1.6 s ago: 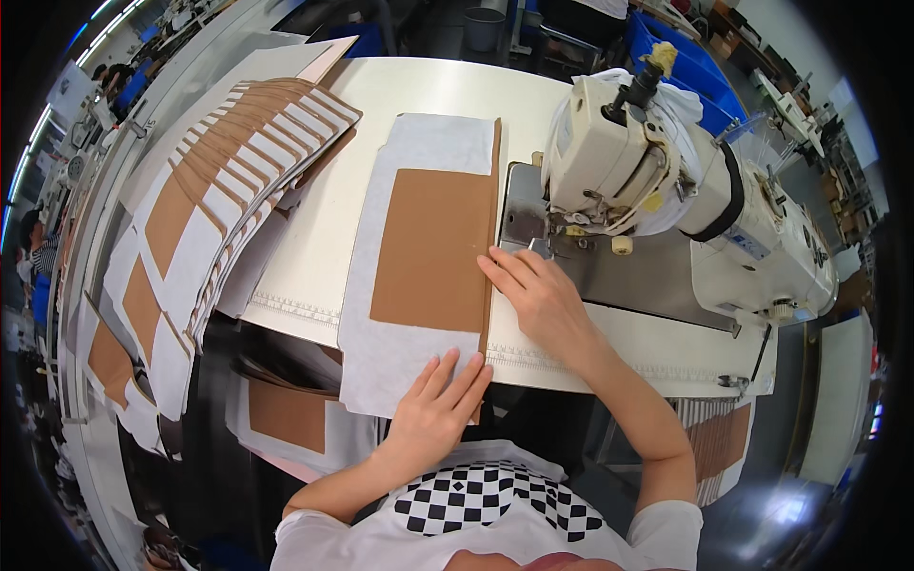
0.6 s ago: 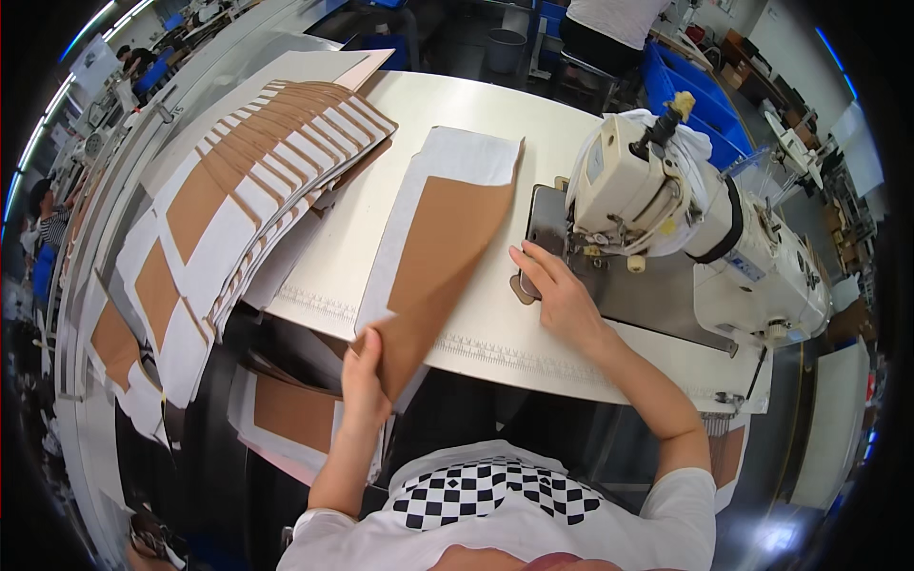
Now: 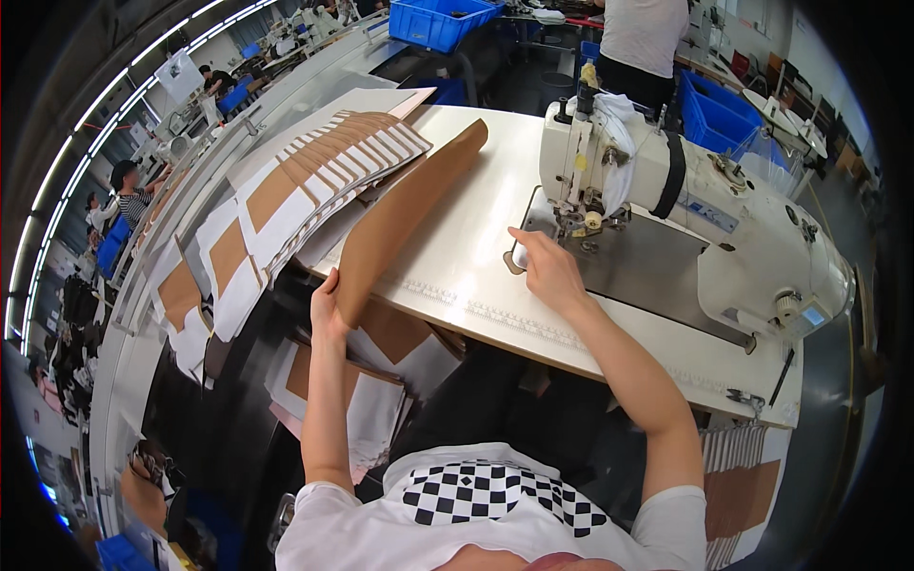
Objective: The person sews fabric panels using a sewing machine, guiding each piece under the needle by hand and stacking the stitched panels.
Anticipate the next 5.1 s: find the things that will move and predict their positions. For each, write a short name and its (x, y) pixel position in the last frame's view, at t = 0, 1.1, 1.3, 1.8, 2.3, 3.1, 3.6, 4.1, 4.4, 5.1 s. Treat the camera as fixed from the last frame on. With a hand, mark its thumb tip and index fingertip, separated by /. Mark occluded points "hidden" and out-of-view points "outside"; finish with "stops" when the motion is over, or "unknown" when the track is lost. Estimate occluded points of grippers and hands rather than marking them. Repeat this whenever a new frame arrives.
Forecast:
white panel with brown patch: (400, 221) (463, 269) (464, 260) (445, 245) (328, 357) (350, 368) stops
white panel with brown patch: (271, 200) (271, 200) (271, 200) (271, 200) (271, 200) (271, 200) (272, 198) (237, 193) (238, 107) (465, 227)
left hand: (331, 268)/(352, 258) (486, 245)/(494, 219) (473, 214)/(477, 193) (401, 280)/(367, 266) (324, 391)/(325, 394) (270, 256)/(264, 245) (306, 226)/(304, 215) (208, 160)/(207, 165) (259, 50)/(262, 53) (496, 208)/(503, 183)
right hand: (534, 258)/(513, 232) (517, 309)/(517, 273) (521, 322)/(522, 281) (520, 359)/(521, 316) (529, 349)/(524, 319) (533, 351)/(529, 328) (557, 408)/(542, 407) (596, 482)/(571, 473) (563, 463)/(556, 457) (361, 427)/(328, 401)

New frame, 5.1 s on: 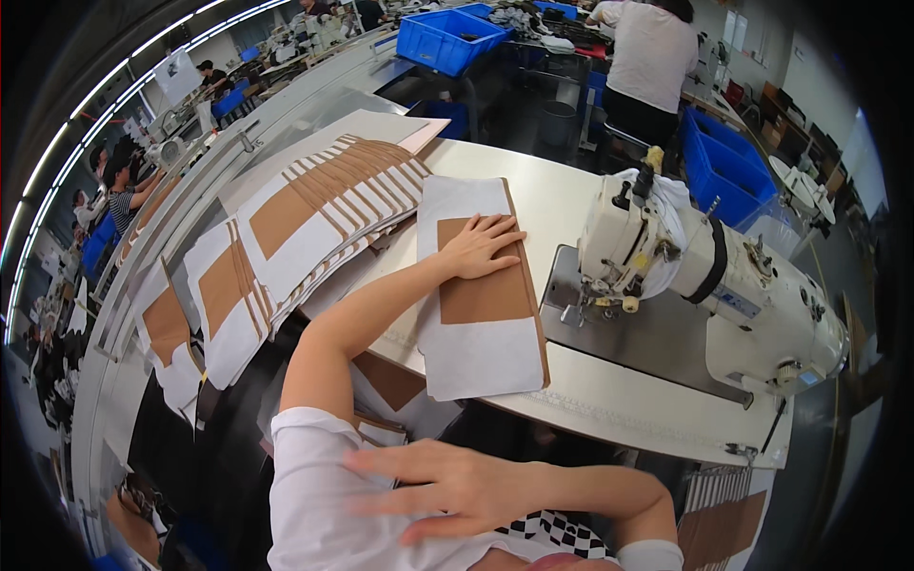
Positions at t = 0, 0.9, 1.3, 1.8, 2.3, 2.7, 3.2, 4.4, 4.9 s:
white panel with brown patch: (478, 278) (488, 374) (502, 387) (508, 385) (508, 383) (507, 383) (508, 384) (515, 373) (516, 364)
left hand: (513, 262)/(520, 233) (534, 299)/(529, 284) (553, 322)/(569, 311) (546, 317)/(568, 312) (548, 312)/(574, 308) (548, 311)/(572, 307) (555, 315)/(570, 313) (560, 332)/(571, 321) (561, 329)/(573, 318)
right hand: (406, 522)/(372, 504) (526, 438)/(529, 425) (561, 361)/(569, 373) (570, 350)/(576, 348) (571, 364)/(581, 338) (570, 362)/(582, 333) (572, 359)/(580, 334) (572, 350)/(581, 334) (571, 351)/(581, 332)

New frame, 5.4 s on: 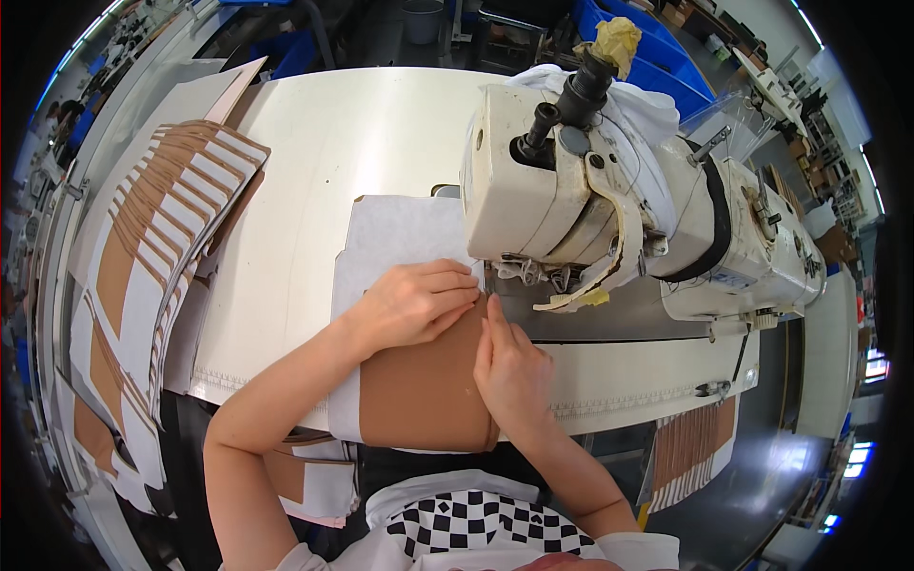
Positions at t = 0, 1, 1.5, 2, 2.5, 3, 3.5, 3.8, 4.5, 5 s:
white panel with brown patch: (417, 368) (419, 346) (419, 333) (419, 314) (419, 295) (419, 281) (421, 266) (421, 252) (421, 227) (422, 213)

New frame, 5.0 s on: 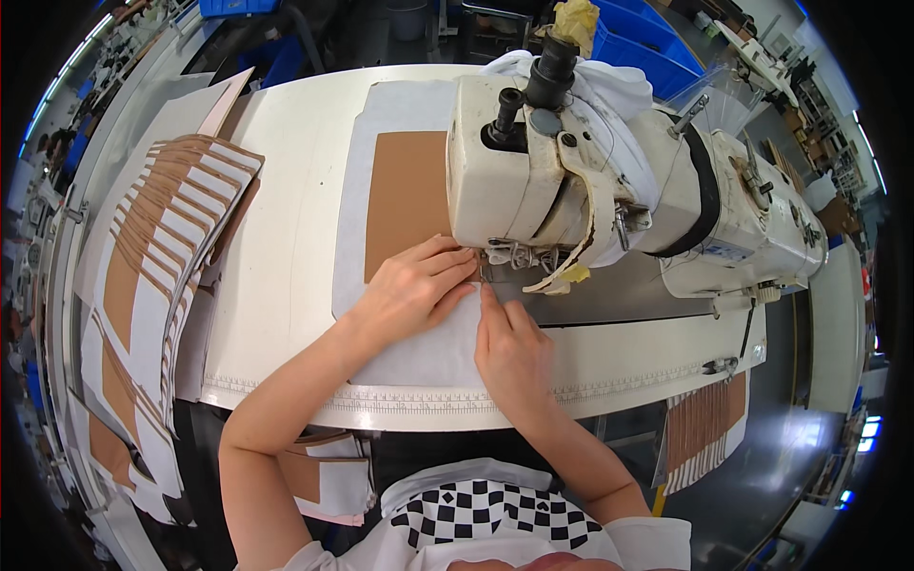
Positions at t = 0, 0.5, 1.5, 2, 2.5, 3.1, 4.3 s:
white panel with brown patch: (416, 207) (418, 193) (413, 158) (415, 127) (365, 150) (290, 456) (284, 441)
left hand: (468, 291)/(467, 274) (466, 287)/(471, 267) (465, 301)/(473, 286) (441, 247)/(442, 237) (344, 142)/(324, 139) (285, 484)/(292, 483) (288, 468)/(294, 484)
right hand: (487, 314)/(488, 291) (487, 314)/(487, 290) (487, 315)/(486, 287) (507, 347)/(503, 328) (596, 542)/(574, 536) (579, 553)/(570, 540) (579, 549)/(574, 536)

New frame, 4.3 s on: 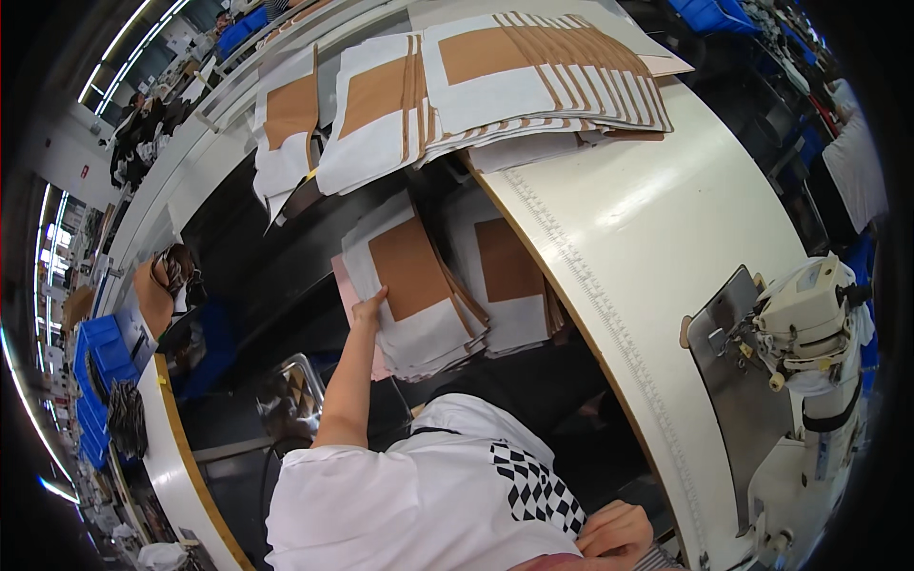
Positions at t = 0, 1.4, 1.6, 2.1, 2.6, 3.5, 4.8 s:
stack of white and brown panels: (411, 283) (451, 264) (511, 273) (506, 251) (495, 253) (506, 275) (506, 275)
left hand: (385, 288)/(366, 300) (411, 252)/(412, 249) (476, 254)/(480, 253) (473, 226)/(470, 224) (470, 268)/(446, 241) (469, 134)/(483, 139) (508, 79)/(503, 71)
right hand: (594, 566)/(591, 555) (560, 338)/(567, 324) (576, 309)/(590, 297) (569, 297)/(584, 278) (539, 282)/(561, 261) (489, 394)/(489, 380) (666, 399)/(667, 392)

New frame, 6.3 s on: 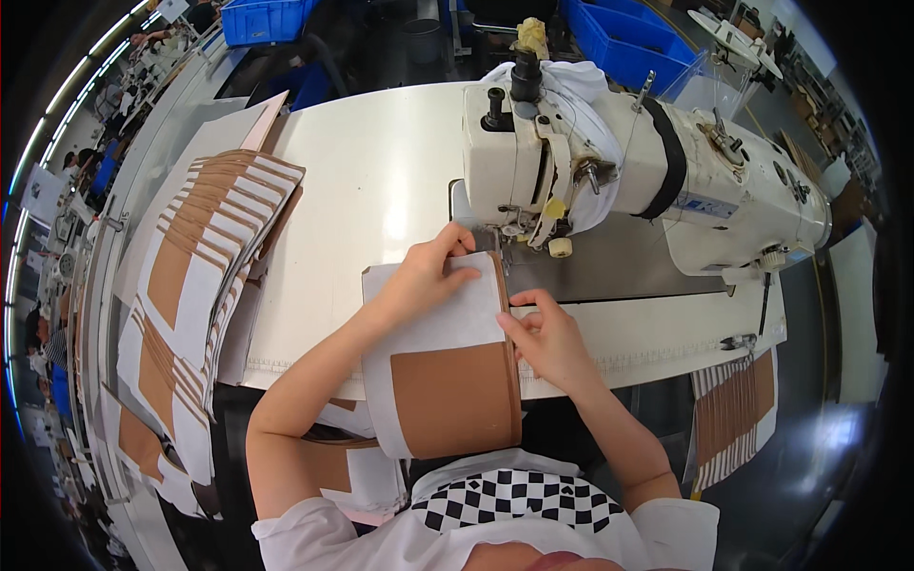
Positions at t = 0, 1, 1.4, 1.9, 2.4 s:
white panel with brown patch: (446, 388) (450, 368) (450, 362) (450, 363) (449, 351)
left hand: (476, 278)/(470, 264) (463, 272)/(492, 255) (463, 263)/(490, 248) (481, 275)/(489, 263) (482, 269)/(490, 257)
right hand: (499, 318)/(515, 318) (509, 315)/(509, 288) (508, 307)/(510, 280) (510, 309)/(510, 276) (507, 301)/(512, 277)

